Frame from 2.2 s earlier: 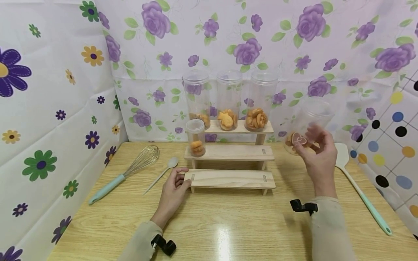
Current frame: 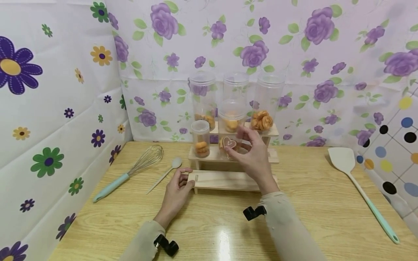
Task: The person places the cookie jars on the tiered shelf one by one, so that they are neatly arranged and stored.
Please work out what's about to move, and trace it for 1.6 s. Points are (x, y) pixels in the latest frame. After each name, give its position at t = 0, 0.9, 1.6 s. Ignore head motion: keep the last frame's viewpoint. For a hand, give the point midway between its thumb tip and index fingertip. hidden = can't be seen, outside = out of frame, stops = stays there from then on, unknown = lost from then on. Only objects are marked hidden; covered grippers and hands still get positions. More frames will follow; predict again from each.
right hand: (229, 137) (240, 139) (271, 133)

